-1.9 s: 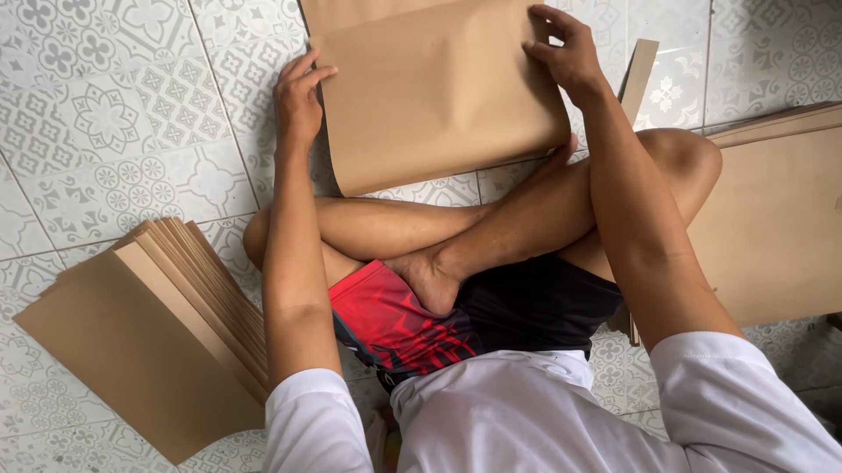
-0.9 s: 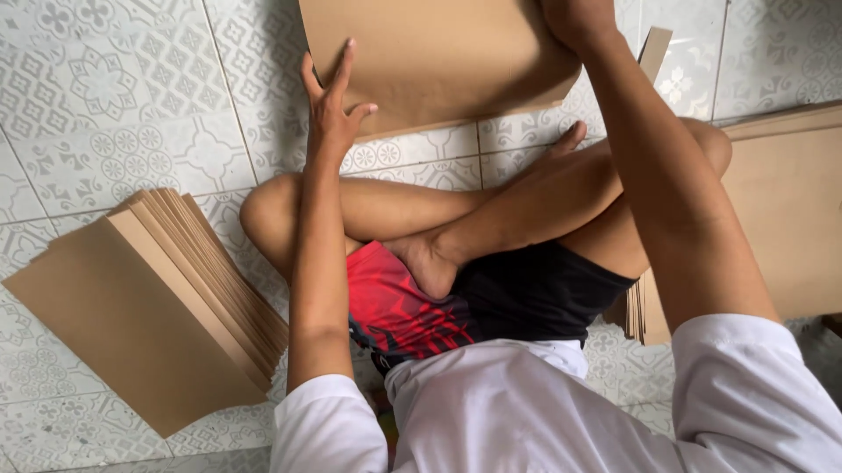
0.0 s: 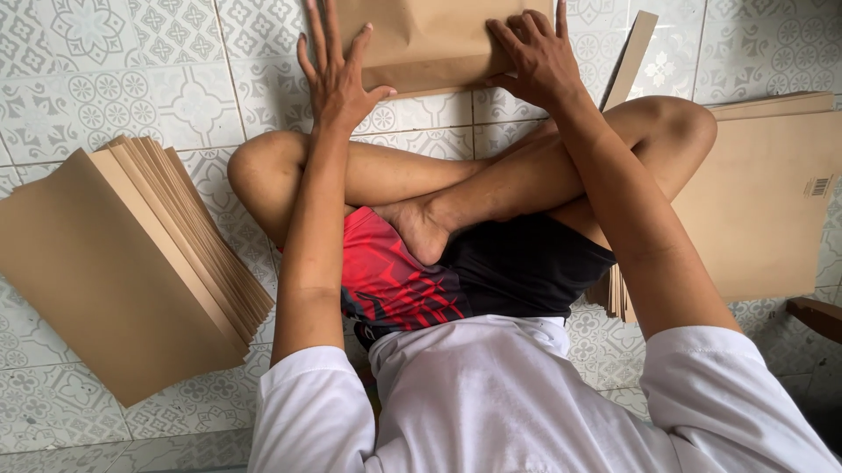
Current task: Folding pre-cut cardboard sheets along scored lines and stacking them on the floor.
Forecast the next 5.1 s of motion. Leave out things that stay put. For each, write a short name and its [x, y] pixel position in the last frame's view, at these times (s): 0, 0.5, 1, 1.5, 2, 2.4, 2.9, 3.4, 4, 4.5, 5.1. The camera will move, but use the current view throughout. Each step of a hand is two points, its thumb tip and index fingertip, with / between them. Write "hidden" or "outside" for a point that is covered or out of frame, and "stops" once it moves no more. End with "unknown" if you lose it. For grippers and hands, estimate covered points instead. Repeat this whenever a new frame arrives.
brown cardboard sheet: [434, 20] [442, 15] [447, 8] [443, 9] [438, 11] [436, 16] [439, 14] [443, 24] [445, 29] [443, 23] [439, 32]
left hand: [394, 91]/[369, 26] [408, 84]/[403, 46] [419, 87]/[426, 52] [405, 81]/[408, 44] [392, 84]/[405, 56] [380, 78]/[396, 52] [371, 68]/[381, 60] [372, 80]/[400, 58] [399, 92]/[408, 65] [408, 100]/[411, 64] [466, 75]/[452, 31]
right hand: [489, 80]/[489, 18] [493, 85]/[493, 31] [476, 86]/[483, 45] [482, 69]/[486, 39] [483, 76]/[483, 42] [490, 68]/[484, 41] [496, 66]/[487, 41] [513, 60]/[489, 43] [493, 81]/[479, 52] [495, 96]/[478, 53] [485, 101]/[476, 50]

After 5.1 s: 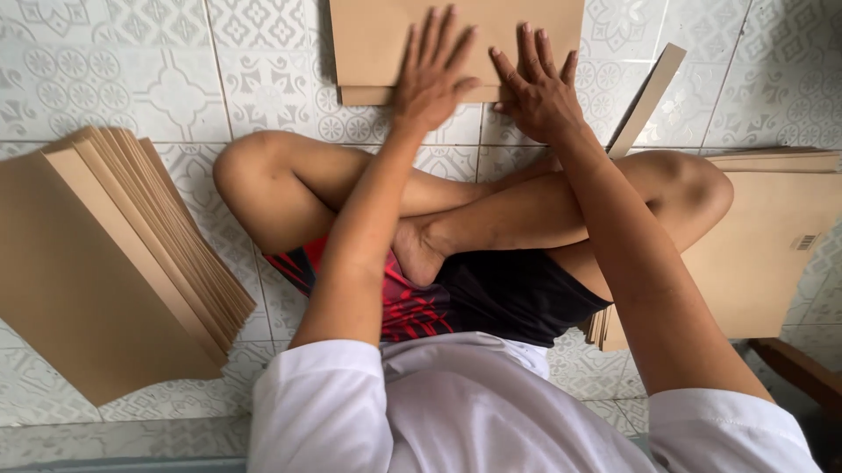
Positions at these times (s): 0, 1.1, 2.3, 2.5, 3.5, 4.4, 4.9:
brown cardboard sheet: [457, 24] [445, 25] outside outside outside outside [183, 208]
left hand: [481, 77]/[471, 25] [387, 62]/[370, 13] [387, 61]/[372, 32] [390, 66]/[378, 42] [337, 42]/[275, 26] [314, 24]/[311, 20] unknown
right hand: [496, 106]/[495, 49] [439, 103]/[444, 39] [503, 125]/[513, 80] [475, 143]/[477, 95] [483, 42]/outside outside [273, 155]/[279, 156]

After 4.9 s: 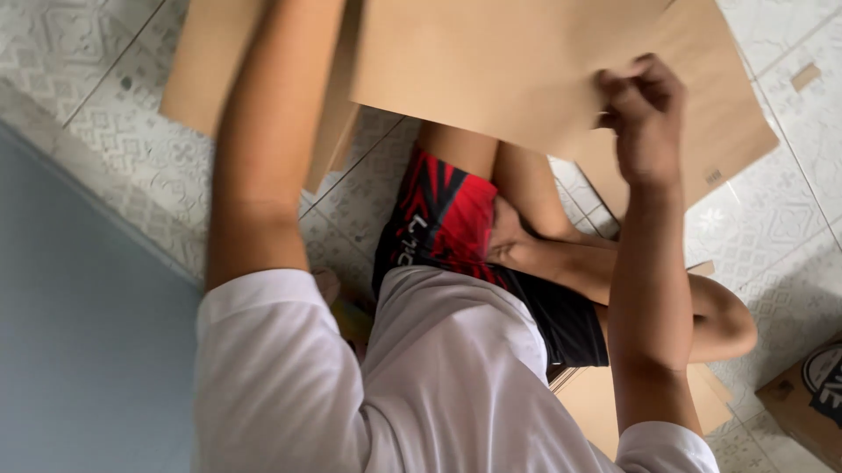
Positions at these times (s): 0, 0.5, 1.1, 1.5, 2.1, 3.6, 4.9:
brown cardboard sheet: [493, 46] [255, 67] [245, 9] [237, 1] outside stops
brown cardboard sheet: [678, 105] [678, 105] [678, 105] [678, 105] [678, 105] [644, 121] [644, 123]
right hand: [604, 83]/[611, 88] [298, 146]/[316, 146] [307, 118]/[303, 40] [297, 123]/[298, 35] [317, 84]/[337, 22] [634, 173]/[652, 171] [653, 185]/[651, 185]

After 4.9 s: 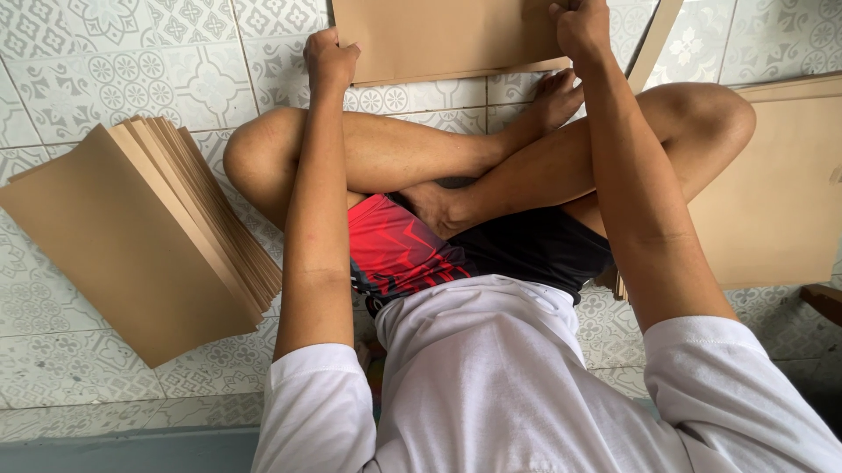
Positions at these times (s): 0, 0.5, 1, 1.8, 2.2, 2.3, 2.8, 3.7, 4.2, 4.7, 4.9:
brown cardboard sheet: [447, 16] [444, 14] [436, 1] [457, 5] outside outside outside outside outside outside outside
left hand: [352, 49]/[352, 47] [352, 46]/[349, 43] [359, 52]/[344, 52] [355, 72]/[349, 60] [344, 68]/[340, 39] [342, 64]/[342, 37] [350, 53]/[334, 21] [364, 50]/[343, 20] [382, 58]/[370, 22] [383, 44]/[385, 34] [415, 60]/[387, 43]

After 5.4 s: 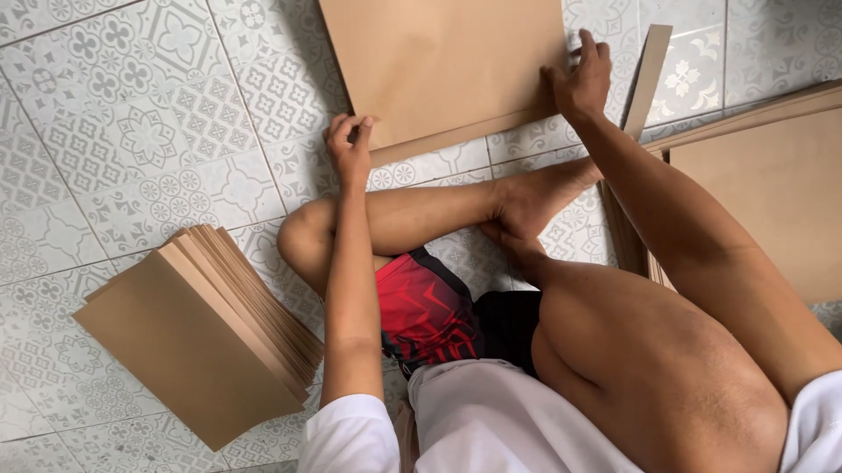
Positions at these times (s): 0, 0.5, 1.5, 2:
brown cardboard sheet: [445, 50] [437, 68] [440, 67] [447, 83]
left hand: [372, 123]/[370, 123] [381, 133]/[363, 127] [365, 145]/[292, 87] [370, 145]/[353, 86]
right hand: [545, 70]/[575, 33] [546, 67]/[553, 33] [539, 83]/[543, 33] [529, 103]/[519, 48]

